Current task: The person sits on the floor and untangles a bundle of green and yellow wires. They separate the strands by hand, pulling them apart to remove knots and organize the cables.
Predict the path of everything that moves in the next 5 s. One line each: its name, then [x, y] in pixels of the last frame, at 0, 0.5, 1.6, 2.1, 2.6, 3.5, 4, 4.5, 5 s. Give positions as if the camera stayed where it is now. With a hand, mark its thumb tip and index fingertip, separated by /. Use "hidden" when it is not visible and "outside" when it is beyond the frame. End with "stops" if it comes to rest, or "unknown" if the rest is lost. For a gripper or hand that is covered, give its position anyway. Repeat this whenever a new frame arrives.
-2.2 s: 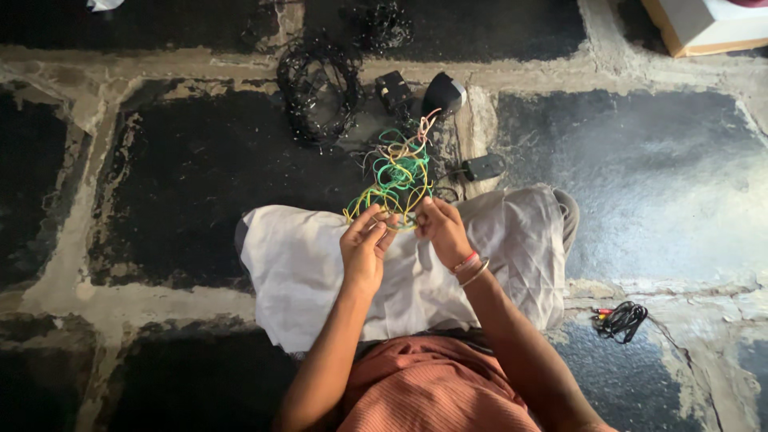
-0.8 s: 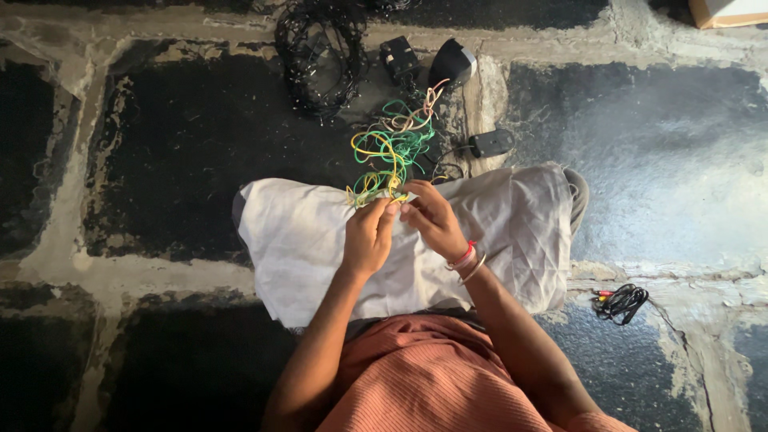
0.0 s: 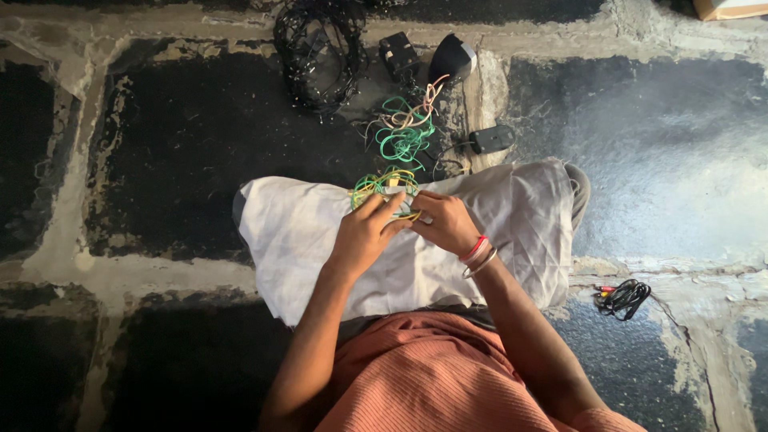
tangled yellow and green wires: [386, 190] [385, 190] [398, 176] [395, 183] [391, 188] [394, 184] [400, 190] [420, 192] [412, 203]
left hand: [411, 227]/[404, 193] [389, 214]/[398, 201] [391, 211]/[395, 204] [387, 221]/[403, 205] [384, 224]/[398, 206] [390, 236]/[402, 213] [380, 232]/[392, 212] [384, 211]/[395, 188] [377, 203]/[382, 189]
right hand: [409, 223]/[417, 211] [413, 220]/[416, 207] [446, 178]/[431, 193] [434, 208]/[418, 184] [441, 203]/[425, 203] [443, 199]/[420, 189] [459, 199]/[434, 190] [501, 192]/[462, 155] [485, 208]/[474, 141]

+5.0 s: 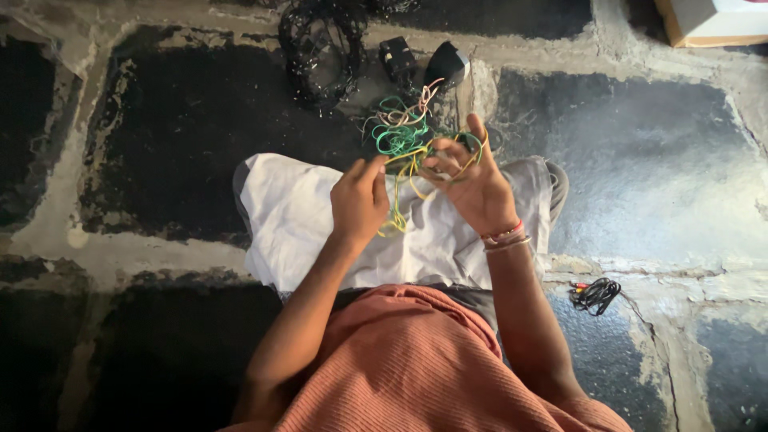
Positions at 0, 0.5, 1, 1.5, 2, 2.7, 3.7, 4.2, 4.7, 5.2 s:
tangled yellow and green wires: [414, 170] [401, 190] [417, 174] [417, 165] [425, 152] [433, 146] [435, 151] [420, 144] [408, 148] [413, 121]
left hand: [382, 173]/[386, 161] [374, 164]/[381, 160] [378, 168]/[383, 162] [378, 167]/[383, 158] [374, 162]/[377, 153] [315, 142]/[318, 134] [337, 140]/[331, 126] [458, 166]/[454, 140] [386, 100]/[412, 104] [345, 37]/[378, 44]
right hand: [479, 169]/[470, 115] [427, 184]/[426, 146] [507, 134]/[479, 142] [477, 148]/[476, 121] [499, 118]/[485, 114] [548, 99]/[533, 104] [521, 100]/[529, 49] [439, 120]/[447, 61] [419, 182]/[438, 114] [444, 144]/[457, 116]

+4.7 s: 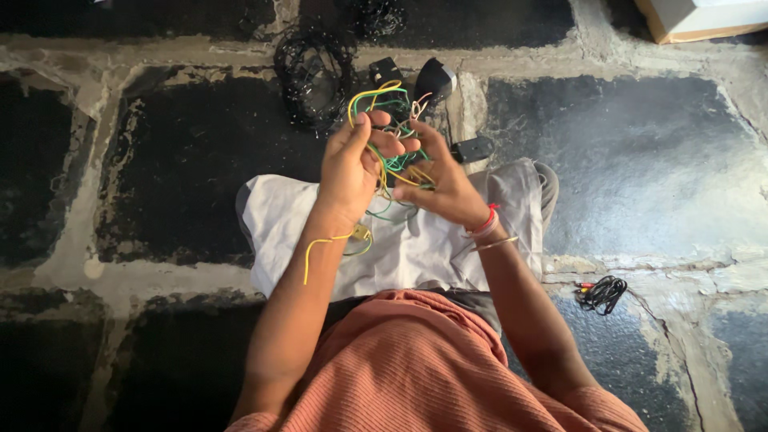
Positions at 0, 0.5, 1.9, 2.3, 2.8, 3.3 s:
tangled yellow and green wires: [384, 162] [387, 135] [400, 170] [385, 166] [407, 115] [420, 115]
left hand: [357, 118]/[383, 120] [308, 62]/[340, 66] [399, 119]/[421, 149] [357, 113]/[386, 142] [320, 119]/[341, 142] [326, 173]/[331, 164]
right hand: [398, 194]/[412, 127] [424, 157]/[434, 128] [391, 160]/[393, 119] [393, 155]/[388, 120] [462, 89]/[464, 88] [448, 95]/[448, 95]

